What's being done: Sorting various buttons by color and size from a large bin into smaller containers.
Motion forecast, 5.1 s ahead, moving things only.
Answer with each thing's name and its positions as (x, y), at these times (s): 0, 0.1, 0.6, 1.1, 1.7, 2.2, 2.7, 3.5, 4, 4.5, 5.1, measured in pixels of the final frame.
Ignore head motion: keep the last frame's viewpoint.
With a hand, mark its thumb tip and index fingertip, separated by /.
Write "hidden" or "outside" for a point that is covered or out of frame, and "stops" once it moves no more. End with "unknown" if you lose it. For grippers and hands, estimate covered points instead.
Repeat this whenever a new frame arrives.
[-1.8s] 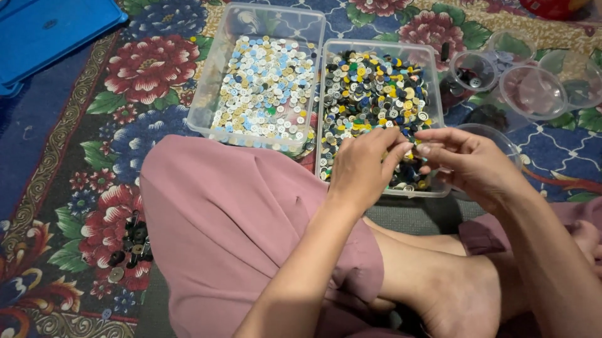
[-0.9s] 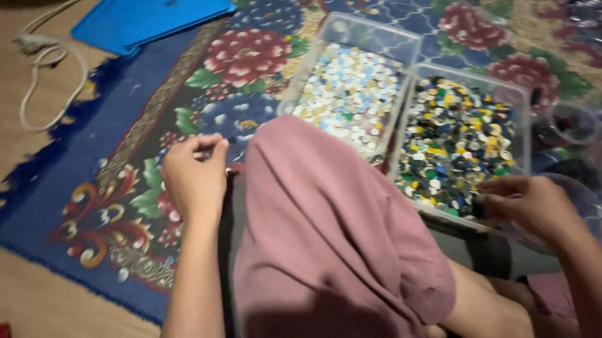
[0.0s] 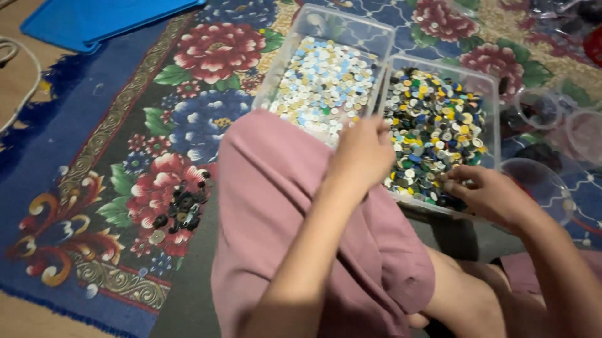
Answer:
left hand: (382, 138)/(387, 133) (398, 163)/(391, 166) (436, 180)/(416, 188) (412, 178)/(401, 166) (412, 170)/(402, 155) (405, 173)/(401, 160) (402, 177)/(393, 160) (408, 139)/(387, 130) (399, 156)/(417, 124) (395, 161)/(403, 153) (394, 170)/(394, 177)
right hand: (450, 188)/(445, 187) (459, 187)/(454, 179) (442, 177)/(445, 193) (430, 146)/(423, 131) (424, 142)/(425, 137) (503, 143)/(504, 144) (488, 175)/(487, 166) (502, 116)/(479, 130) (476, 172)/(465, 164) (433, 193)/(421, 180) (440, 194)/(443, 199)

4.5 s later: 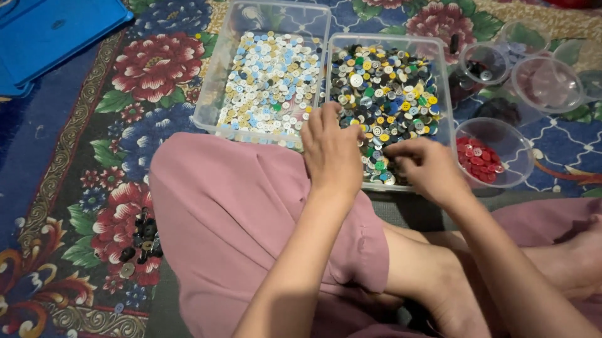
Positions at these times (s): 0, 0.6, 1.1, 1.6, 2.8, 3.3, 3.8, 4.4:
handful of mixed buttons: hidden hidden (382, 166) (396, 137) hidden hidden hidden hidden
left hand: (350, 141)/(356, 132) (356, 149)/(359, 155) (369, 154)/(365, 161) (354, 134)/(355, 103) (365, 162)/(367, 154) (358, 141)/(361, 104) (363, 133)/(350, 94) (364, 126)/(347, 102)
right hand: (399, 165)/(386, 154) (408, 164)/(413, 168) (387, 139)/(386, 162) (438, 123)/(425, 110) (407, 156)/(391, 154) (426, 148)/(420, 117) (416, 139)/(433, 110) (388, 149)/(375, 138)

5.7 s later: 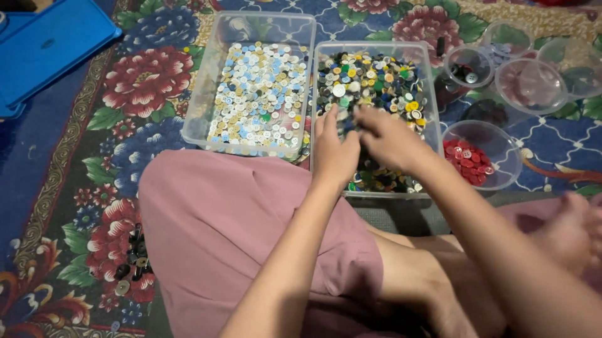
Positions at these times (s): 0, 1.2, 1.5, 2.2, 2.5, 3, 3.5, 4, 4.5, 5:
black button: hidden hidden hidden (361, 121) (349, 112) (99, 169) (150, 223) hidden hidden hidden
left hand: (353, 135)/(337, 108) (349, 168)/(340, 163) (344, 163)/(339, 161) (368, 126)/(361, 122) (344, 114)/(352, 118) (111, 176)/(97, 171) (160, 217)/(135, 207) (295, 115)/(301, 102) (344, 151)/(346, 117) (346, 155)/(346, 121)
right hand: (361, 134)/(352, 117) (403, 150)/(384, 141) (403, 150)/(385, 142) (399, 150)/(385, 145) (399, 149)/(386, 141) (407, 145)/(400, 139) (408, 144)/(402, 136) (419, 114)/(416, 101) (355, 76)/(362, 68) (373, 165)/(369, 152)

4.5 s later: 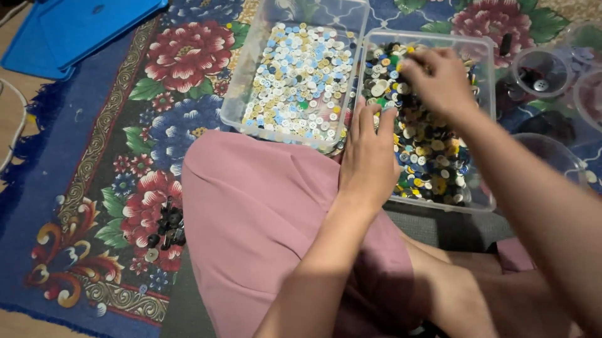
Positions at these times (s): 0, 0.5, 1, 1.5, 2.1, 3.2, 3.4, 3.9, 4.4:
left hand: (382, 147)/(390, 111) (383, 151)/(389, 114) (382, 155)/(388, 136) (387, 152)/(389, 129) (385, 151)/(387, 127) (398, 137)/(389, 134) (397, 136)/(389, 138) (389, 140)/(385, 128) (393, 139)/(387, 130)
right hand: (405, 65)/(413, 55) (413, 166)/(410, 152) (452, 130)/(447, 112) (418, 128)/(418, 117) (408, 126)/(413, 123) (412, 133)/(413, 138) (410, 101)/(405, 100) (385, 60)/(384, 46) (368, 39)/(376, 51)

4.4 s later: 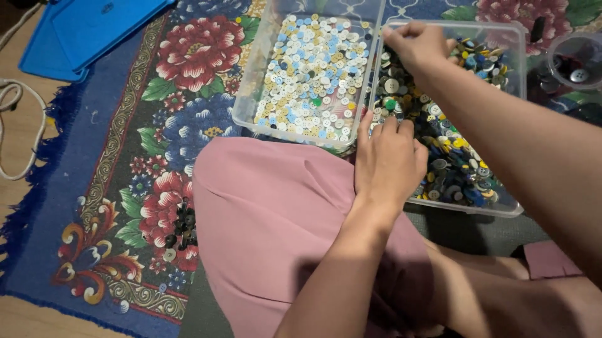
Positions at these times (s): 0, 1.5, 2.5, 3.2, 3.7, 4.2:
left hand: (412, 141)/(406, 132) (410, 141)/(409, 120) (431, 138)/(425, 113) (348, 109)/(351, 92) (193, 194)/(192, 177) (177, 157)/(161, 136)
right hand: (384, 32)/(392, 44) (436, 102)/(424, 114) (451, 123)/(449, 135) (459, 132)/(428, 128) (461, 126)/(457, 115) (448, 122)/(455, 119)

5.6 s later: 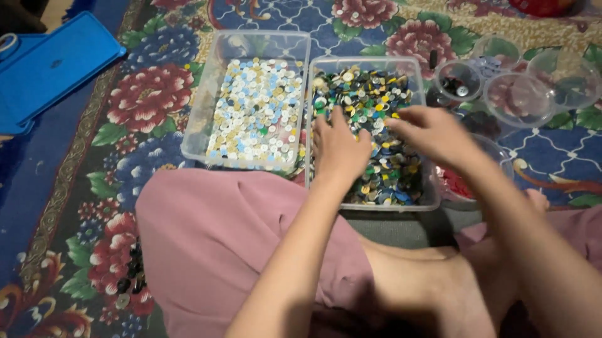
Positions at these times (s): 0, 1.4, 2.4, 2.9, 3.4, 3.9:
left hand: (363, 131)/(335, 109) (358, 100)/(362, 112) (372, 109)/(369, 109) (373, 116)/(366, 116) (381, 102)/(379, 109) (383, 143)/(390, 140)
right hand: (388, 125)/(399, 119) (406, 105)/(384, 119) (393, 118)/(391, 115) (435, 96)/(440, 89) (458, 85)/(458, 73) (412, 130)/(413, 136)

